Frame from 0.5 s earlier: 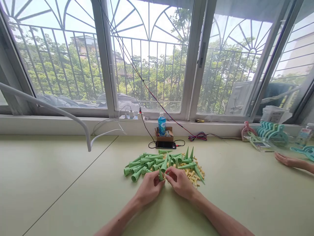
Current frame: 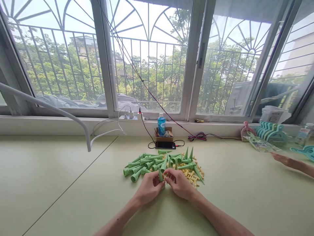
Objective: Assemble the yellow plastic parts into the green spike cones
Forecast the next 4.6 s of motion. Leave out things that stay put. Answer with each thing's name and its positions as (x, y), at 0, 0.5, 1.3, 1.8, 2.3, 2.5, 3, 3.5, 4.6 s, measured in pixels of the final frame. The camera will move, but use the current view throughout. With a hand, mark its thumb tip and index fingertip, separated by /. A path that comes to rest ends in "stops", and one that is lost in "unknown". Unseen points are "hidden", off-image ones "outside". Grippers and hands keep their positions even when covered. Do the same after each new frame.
left hand: (164, 182)/(160, 185) (165, 181)/(160, 185) (164, 182)/(162, 186) (165, 181)/(163, 186) (167, 175)/(163, 180) (167, 175)/(160, 181) (167, 176)/(159, 181) (167, 180)/(163, 184) (167, 184)/(162, 189)
right hand: (165, 177)/(164, 178) (166, 179)/(163, 178) (166, 177)/(169, 185) (166, 174)/(172, 183) (164, 178)/(164, 175) (165, 177)/(164, 175) (165, 177)/(166, 178) (165, 176)/(168, 182) (167, 174)/(173, 183)

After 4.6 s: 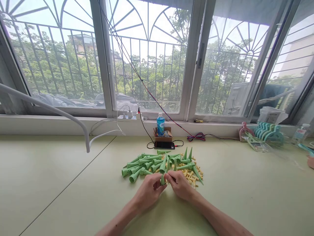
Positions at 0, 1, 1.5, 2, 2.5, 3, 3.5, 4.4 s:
left hand: (166, 184)/(161, 189) (165, 179)/(162, 185) (164, 182)/(162, 186) (164, 183)/(162, 186) (164, 183)/(159, 188) (164, 183)/(159, 188) (164, 185)/(158, 188) (167, 175)/(163, 180)
right hand: (166, 174)/(172, 184) (165, 174)/(164, 174) (166, 177)/(163, 178) (166, 177)/(165, 182) (166, 176)/(169, 184) (166, 176)/(171, 184) (166, 174)/(171, 185) (164, 176)/(163, 175)

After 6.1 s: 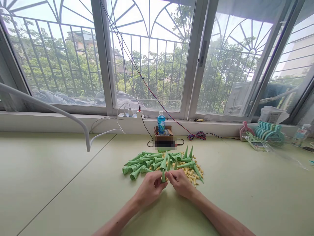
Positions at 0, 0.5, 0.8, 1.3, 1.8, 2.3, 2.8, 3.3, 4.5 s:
green spike cone: (163, 176) (163, 175) (160, 174) (160, 174) (160, 174) (162, 175) (162, 175) (163, 176) (163, 169)
small yellow plastic part: (166, 178) (166, 176) (164, 173) (164, 174) (164, 176) (164, 176) (165, 176) (166, 176) (168, 169)
left hand: (166, 183)/(159, 187) (167, 181)/(162, 185) (168, 176)/(163, 181) (166, 177)/(162, 182) (165, 179)/(160, 185) (164, 180)/(158, 185) (164, 179)/(158, 185) (165, 180)/(160, 185) (163, 171)/(162, 165)
right hand: (166, 172)/(174, 181) (166, 171)/(171, 180) (165, 173)/(163, 172) (166, 174)/(162, 174) (166, 174)/(163, 178) (166, 172)/(170, 181) (165, 172)/(172, 181) (166, 170)/(172, 180) (169, 166)/(172, 175)

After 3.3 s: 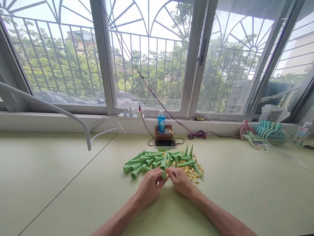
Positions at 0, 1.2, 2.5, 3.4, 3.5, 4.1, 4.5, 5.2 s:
small yellow plastic part: (167, 175) (169, 168) (167, 171) stops
left hand: (166, 178)/(160, 184) (164, 170)/(163, 164) (165, 172)/(162, 169) (165, 169)/(164, 164) (165, 167)/(163, 164) (167, 170)/(165, 162) (167, 171)/(165, 163) (168, 173)/(165, 163)

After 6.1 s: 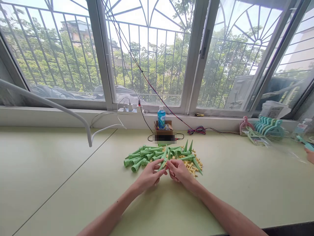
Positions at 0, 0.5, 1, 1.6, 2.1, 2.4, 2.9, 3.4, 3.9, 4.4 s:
left hand: (167, 169)/(165, 159) (168, 169)/(165, 159) (168, 169)/(166, 160) (167, 166)/(166, 159) (164, 166)/(164, 154) (164, 166)/(164, 154) (165, 165)/(164, 155) (164, 161)/(168, 161) (165, 163)/(168, 165) (166, 165)/(168, 162)

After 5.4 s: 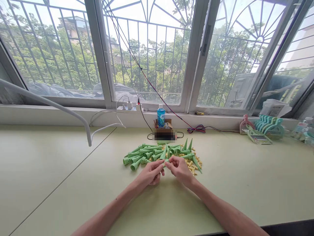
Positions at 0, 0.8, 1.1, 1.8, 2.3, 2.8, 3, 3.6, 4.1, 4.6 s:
green spike cone: (165, 162) (166, 162) (166, 162) (161, 165) (160, 161) (158, 163) stops
left hand: (166, 164)/(169, 165) (165, 165)/(169, 163) (165, 165)/(169, 163) (161, 158)/(166, 159) (165, 165)/(165, 161) (165, 164)/(157, 173) (165, 166)/(156, 174) (164, 167)/(161, 174) (165, 167)/(160, 174) (164, 167)/(162, 168)
right hand: (164, 163)/(169, 167) (164, 164)/(169, 166) (165, 163)/(169, 166) (165, 162)/(168, 165) (168, 157)/(172, 167) (164, 162)/(171, 180) (164, 166)/(167, 178) (165, 168)/(172, 177) (166, 168)/(172, 176) (165, 166)/(173, 174)

